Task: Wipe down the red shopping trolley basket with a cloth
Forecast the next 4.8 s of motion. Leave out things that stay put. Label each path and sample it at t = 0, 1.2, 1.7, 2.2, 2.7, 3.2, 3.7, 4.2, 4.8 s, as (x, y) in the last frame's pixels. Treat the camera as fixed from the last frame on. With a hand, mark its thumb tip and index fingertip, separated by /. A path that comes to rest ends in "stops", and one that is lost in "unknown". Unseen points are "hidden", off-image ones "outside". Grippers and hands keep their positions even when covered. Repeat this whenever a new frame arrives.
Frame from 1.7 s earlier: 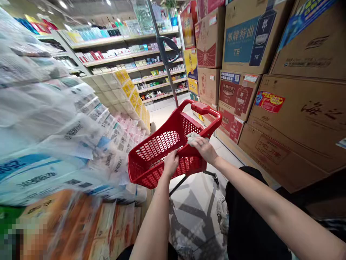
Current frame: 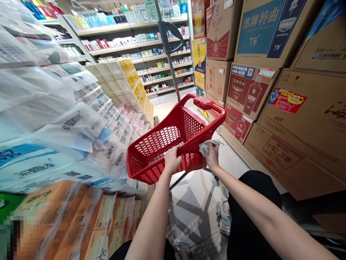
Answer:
red shopping trolley: (175, 144) (172, 147) (172, 147) (174, 147) (175, 147) (178, 145) (180, 145) (182, 143) (182, 142)
grey-white cleaning cloth: (205, 147) (200, 149) (192, 148) (195, 135) (175, 157) (203, 128) (187, 147) (188, 147) (195, 152)
left hand: (179, 156)/(181, 147) (176, 146)/(184, 146) (176, 146)/(182, 144) (155, 166)/(157, 169) (163, 168)/(166, 170) (165, 165)/(166, 167) (170, 164)/(171, 169) (174, 163)/(174, 168) (176, 163)/(175, 168)
right hand: (205, 149)/(205, 143) (200, 151)/(199, 146) (194, 146)/(191, 143) (196, 136)/(193, 135) (178, 156)/(177, 155) (205, 129)/(201, 126) (191, 147)/(185, 144) (193, 152)/(186, 146) (197, 153)/(196, 146)

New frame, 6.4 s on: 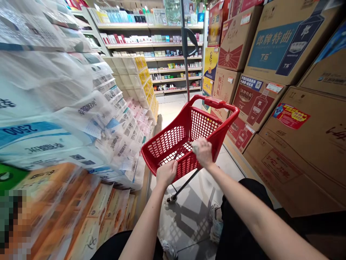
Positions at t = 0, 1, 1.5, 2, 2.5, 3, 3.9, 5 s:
grey-white cleaning cloth: (196, 147) (209, 151) (214, 153) (199, 153) (208, 133) (189, 146) (202, 144) (219, 132)
left hand: (177, 162)/(176, 167) (181, 161)/(179, 166) (181, 161)/(179, 165) (178, 158)/(177, 163) (171, 160)/(172, 165) (164, 160)/(169, 166) (167, 160)/(172, 167) (174, 160)/(175, 166)

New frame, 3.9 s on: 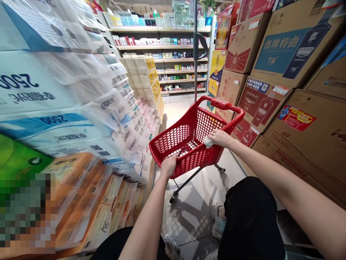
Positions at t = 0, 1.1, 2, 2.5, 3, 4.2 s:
red shopping trolley: (194, 140) (198, 139) (199, 138) (199, 138) (202, 137) (202, 138)
grey-white cleaning cloth: (208, 142) (225, 131) (178, 163) (203, 147) (175, 165) (174, 165)
left hand: (176, 154)/(180, 161) (182, 154)/(182, 161) (167, 159)/(170, 153) (170, 161)/(171, 155) (172, 158)/(170, 150) (173, 167)/(173, 162)
right hand: (210, 141)/(208, 139) (224, 130)/(225, 131) (181, 161)/(182, 161) (206, 147)/(206, 146) (176, 163)/(176, 159) (197, 151)/(201, 151)

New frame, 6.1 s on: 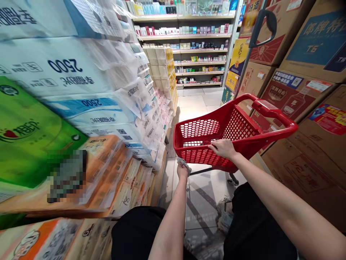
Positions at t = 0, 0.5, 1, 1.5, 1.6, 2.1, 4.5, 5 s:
red shopping trolley: (224, 137) (229, 136) (231, 134) (228, 132) (227, 132) (229, 133) (225, 134) (223, 134)
grey-white cleaning cloth: (183, 163) (186, 158) (181, 149) (179, 144) (180, 146) (176, 142) (180, 146) (191, 161)
left hand: (185, 163)/(185, 160) (186, 159)/(185, 154) (180, 148)/(180, 143) (182, 145)/(179, 143) (183, 147)/(178, 144) (183, 142)/(180, 138) (184, 150)/(185, 149) (192, 159)/(191, 159)
right hand: (211, 145)/(215, 147) (217, 144)/(220, 146) (218, 144)/(222, 145) (207, 141)/(212, 145) (202, 142)/(206, 147) (205, 146)/(210, 150) (207, 154)/(211, 157) (209, 154)/(213, 157)

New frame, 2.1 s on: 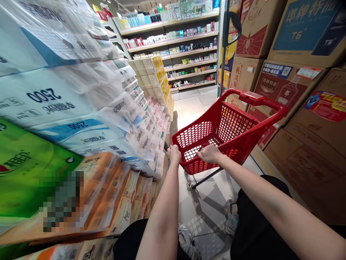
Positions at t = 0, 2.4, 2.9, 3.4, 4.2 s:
red shopping trolley: (221, 136) (216, 137) (214, 137) (212, 139) (212, 140)
grey-white cleaning cloth: (170, 150) (175, 154) (186, 169) (171, 156) (183, 172)
left hand: (177, 150)/(173, 146) (179, 158)/(180, 156) (186, 167)/(186, 167) (174, 159)/(174, 157) (183, 171)/(181, 164)
right hand: (198, 152)/(205, 155) (201, 160)/(206, 163) (203, 160)/(208, 163) (201, 163)/(206, 166) (202, 164)/(208, 166)

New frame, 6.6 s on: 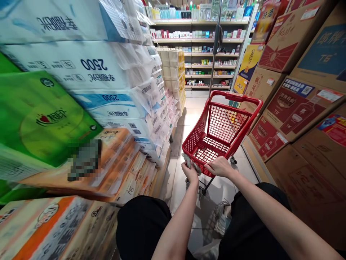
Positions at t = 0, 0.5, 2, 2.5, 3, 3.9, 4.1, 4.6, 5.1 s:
red shopping trolley: (218, 136) (219, 136) (222, 134) (218, 133) (223, 134) (227, 134) (226, 133) (226, 134) (228, 135)
grey-white cleaning cloth: (191, 164) hidden (191, 161) (195, 156) (197, 157) (202, 169) (198, 156) (203, 141) (206, 135)
right hand: (207, 165)/(214, 168) (205, 165)/(212, 168) (212, 152)/(218, 161) (208, 155)/(214, 164) (212, 157)/(218, 167) (216, 158)/(223, 165) (215, 158)/(222, 166) (215, 158)/(221, 165) (222, 164)/(228, 169)

